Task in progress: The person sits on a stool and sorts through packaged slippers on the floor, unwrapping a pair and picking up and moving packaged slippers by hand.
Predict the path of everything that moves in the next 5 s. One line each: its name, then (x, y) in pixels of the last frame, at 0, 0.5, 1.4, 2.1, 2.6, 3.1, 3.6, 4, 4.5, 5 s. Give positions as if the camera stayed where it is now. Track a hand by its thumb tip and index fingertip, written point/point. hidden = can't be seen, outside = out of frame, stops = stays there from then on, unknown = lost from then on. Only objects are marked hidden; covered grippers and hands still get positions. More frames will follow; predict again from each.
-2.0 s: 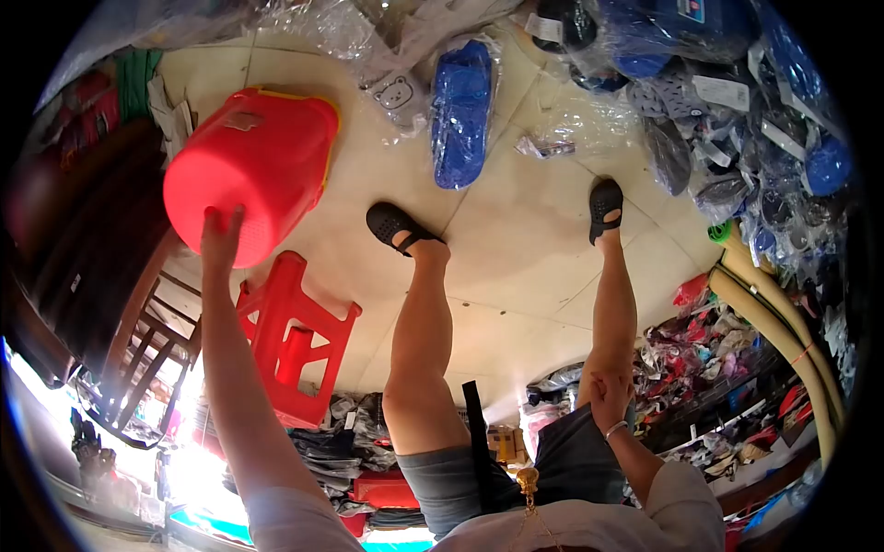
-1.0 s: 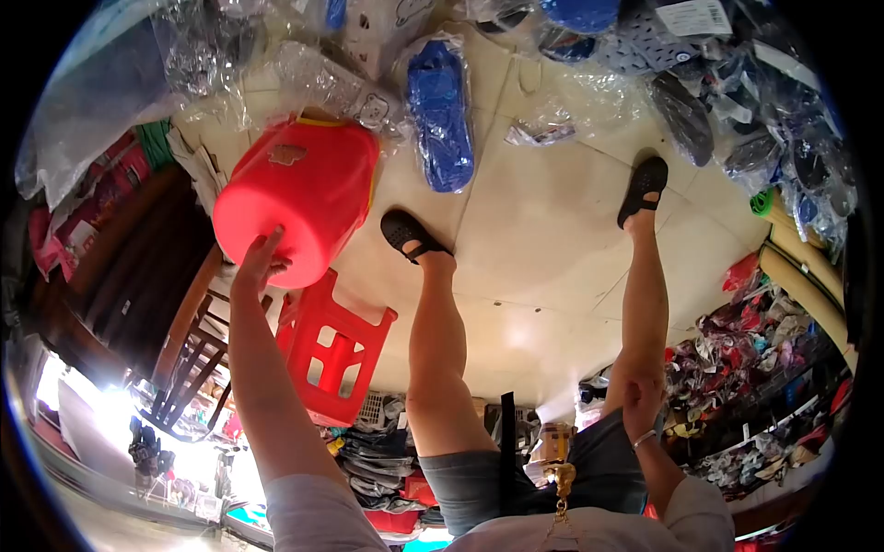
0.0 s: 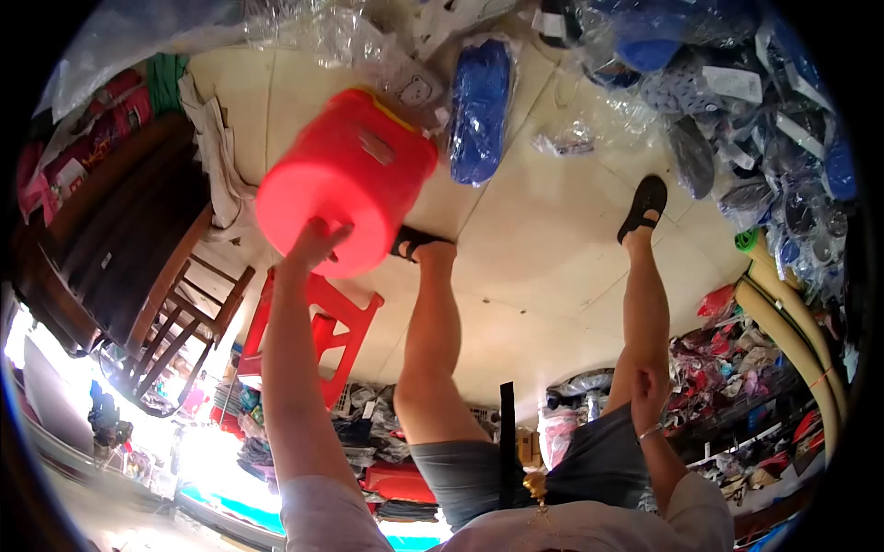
red plastic stool with yellow trim: (345, 182) (486, 251) (587, 263) (580, 233) (590, 227) stops
left hand: (354, 229)/(337, 234) (519, 312)/(502, 300) (587, 239)/(575, 206) (622, 143)/(611, 106) (625, 398)/(641, 388) (620, 330)/(631, 329) (752, 207)/(760, 196) unknown
right hand: (638, 373)/(641, 369) (652, 376)/(655, 369) (598, 312)/(594, 269) (589, 290)/(575, 263) (726, 291)/(737, 262) unknown

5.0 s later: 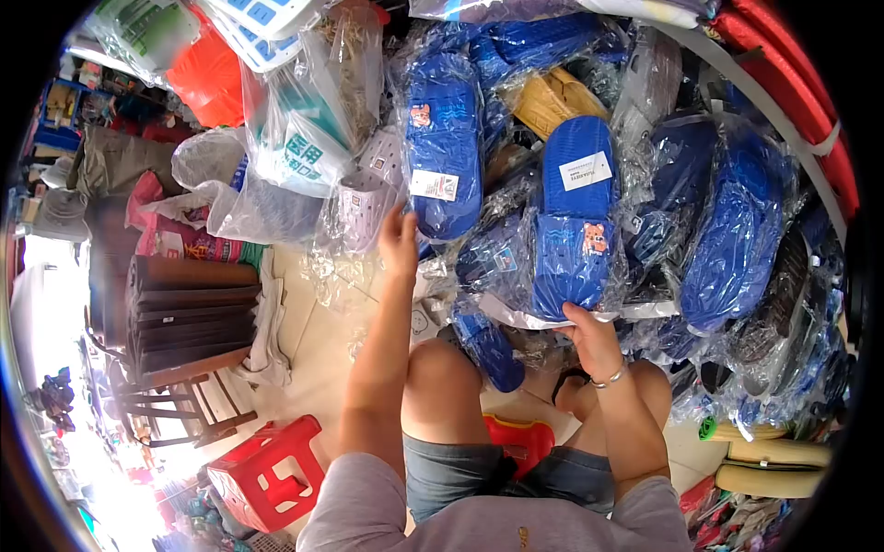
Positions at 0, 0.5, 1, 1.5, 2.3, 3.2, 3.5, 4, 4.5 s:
bagged lilac perforated slippers: (369, 190) (368, 188) (340, 253) (408, 411) (508, 499) (500, 549) outside (522, 481) (512, 476)
bagged blue bear slippers with white label: (575, 221) (571, 222) (547, 160) (540, 165) stops
left hand: (412, 216)/(401, 210) (349, 232)/(357, 234) (319, 326)/(324, 313) (307, 421)/(288, 389) outside/(446, 551) outside unknown
right hand: (569, 307)/(566, 292) (567, 305)/(564, 292) (547, 265)/(552, 249) (574, 427)/(592, 332) (528, 506)/(555, 454) (539, 541)/(549, 528) outside (554, 523)/(560, 520) (550, 512)/(553, 510)

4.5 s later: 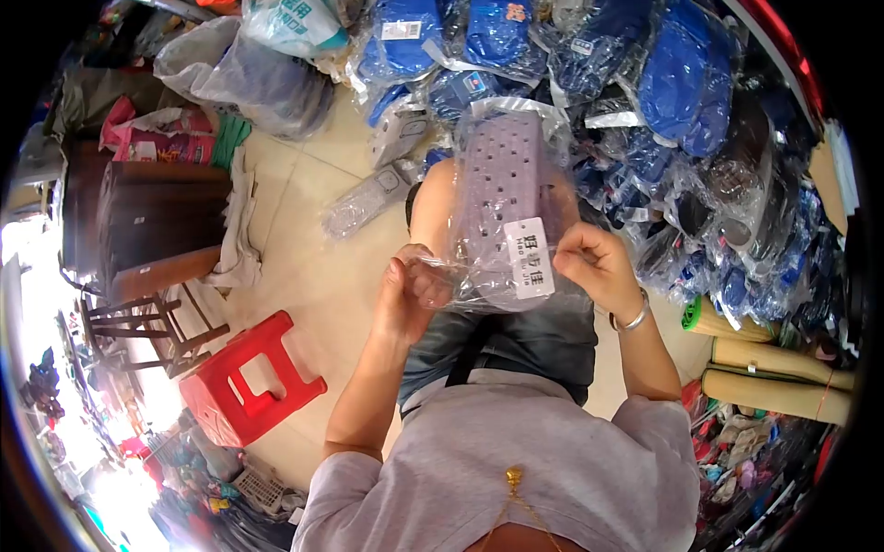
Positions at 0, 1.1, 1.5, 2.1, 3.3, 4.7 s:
left hand: (396, 260)/(415, 260) (406, 324)/(419, 286) (389, 312)/(378, 286) (355, 298)/(344, 278) (412, 217)/(423, 217) (489, 243)/(483, 248)
right hand: (557, 260)/(559, 263) (453, 260)/(449, 262) (446, 224)/(443, 242) (525, 215)/(523, 225) (581, 237)/(603, 247) (567, 264)/(599, 244)

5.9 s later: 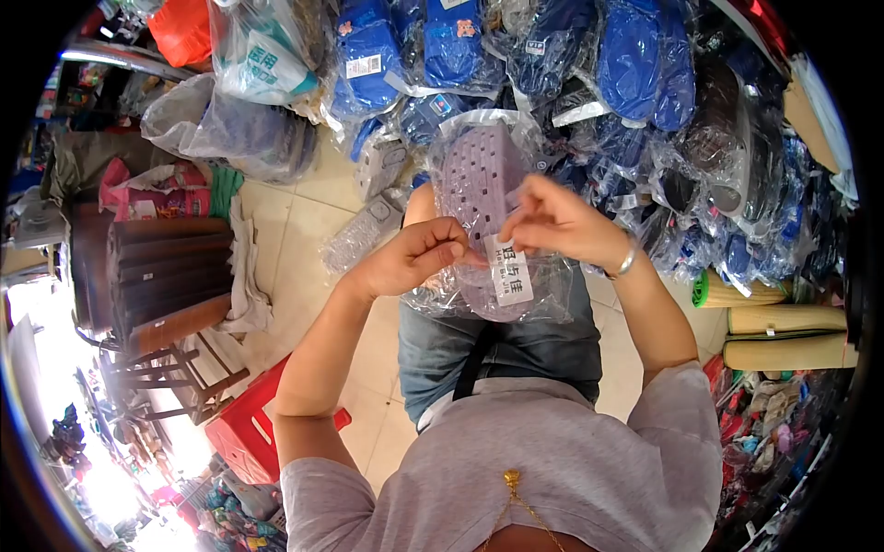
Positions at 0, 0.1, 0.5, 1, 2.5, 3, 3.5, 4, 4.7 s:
bagged lilac perforated slippers: (488, 218) (486, 217) (486, 217) (488, 216) (487, 215) (492, 217) (492, 216) (489, 214) (466, 181)
left hand: (460, 252)/(470, 253) (456, 251)/(467, 249) (455, 249)/(462, 252) (462, 246)/(464, 253) (466, 255)/(465, 262) (458, 240)/(458, 249) (468, 235)/(461, 226) (450, 235)/(433, 219) (425, 257)/(413, 223)
right hand: (517, 226)/(533, 210) (496, 246)/(509, 220) (489, 263)/(491, 231) (490, 247)/(492, 222) (518, 244)/(531, 218) (543, 271)/(565, 246) (559, 247)/(573, 248) (546, 259)/(560, 256) (584, 255)/(597, 262)

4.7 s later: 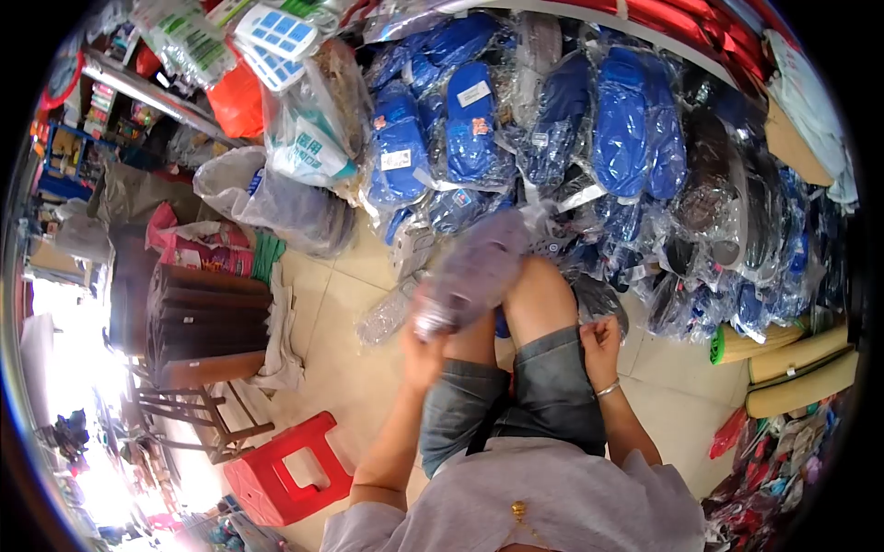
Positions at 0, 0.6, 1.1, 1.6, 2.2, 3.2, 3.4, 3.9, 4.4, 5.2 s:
bagged lilac perforated slippers: (474, 269) (434, 186) (466, 31) (482, 25) stops
bagged blue bear slippers with white label: (471, 121) (471, 121) (471, 121) (471, 121) (471, 121) (551, 102) (501, 114) (435, 140) stops
bagged blue bear slippers with barcode: (396, 145) (396, 145) (396, 145) (396, 145) (396, 145) (391, 144) (367, 145) (365, 158) (378, 146) (383, 143)
bagged navy slippers with square logo: (459, 207) (459, 207) (459, 207) (459, 207) (459, 207) (459, 207) (459, 207) (459, 207) (485, 178) (489, 170)
left hand: (440, 330)/(432, 303) (385, 244)/(404, 224) (444, 43)/(454, 38) (485, 107)/(482, 103) (512, 200)/(523, 202) (406, 187)/(394, 190) (355, 183)/(343, 184) (350, 195)/(344, 206) (391, 184)/(386, 187) (392, 192)/(404, 196)
right hand: (583, 326)/(595, 332) (598, 309)/(600, 310) (617, 308)/(613, 310) (613, 308)/(614, 309) (526, 230)/(524, 211) (530, 152)/(546, 137) (475, 162)/(493, 142) (448, 201)/(454, 199) (493, 168)/(491, 174) (613, 173)/(646, 169)

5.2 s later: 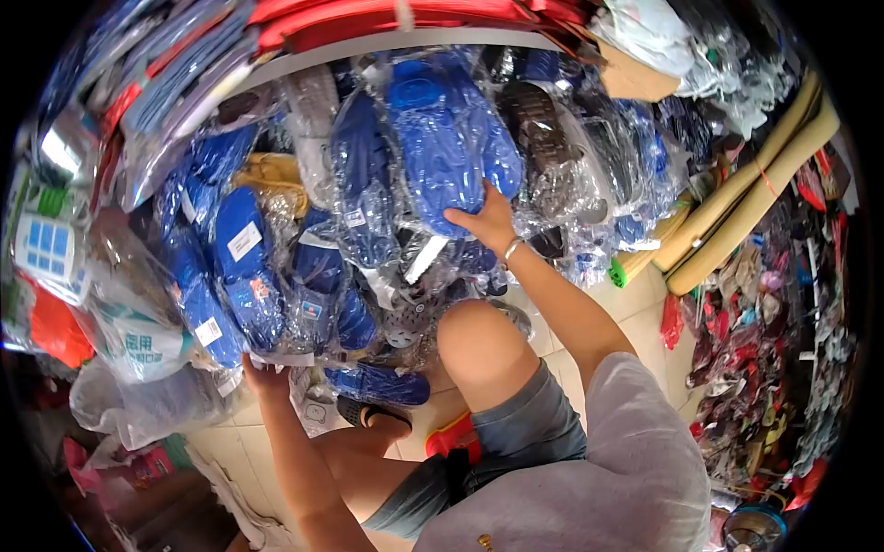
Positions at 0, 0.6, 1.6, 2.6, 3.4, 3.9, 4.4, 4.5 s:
bagged bright blue slippers: (435, 145) (445, 144) (609, 121) (608, 138) stops
bagged blue slippers with cyan logo: (495, 138) (495, 138) (495, 138) (473, 137) (491, 146) (473, 124) (480, 141) (481, 144)
bagged navy slippers with square logo: (467, 255) (467, 255) (467, 255) (453, 212) (442, 194) (435, 176) (433, 213) (434, 216)
left hand: (239, 353)/(252, 343) (316, 356)/(284, 356) (361, 313)/(352, 306) (457, 268)/(443, 269) (427, 241)/(425, 229) (413, 208)/(419, 204) (428, 268)/(403, 259) (427, 265)/(410, 256)
right hand: (447, 214)/(478, 184) (466, 204)/(477, 183) (620, 195)/(618, 171) (500, 198)/(514, 193) (501, 233)/(507, 225) (509, 175)/(522, 170) (503, 195)/(504, 201) (499, 207)/(512, 201)

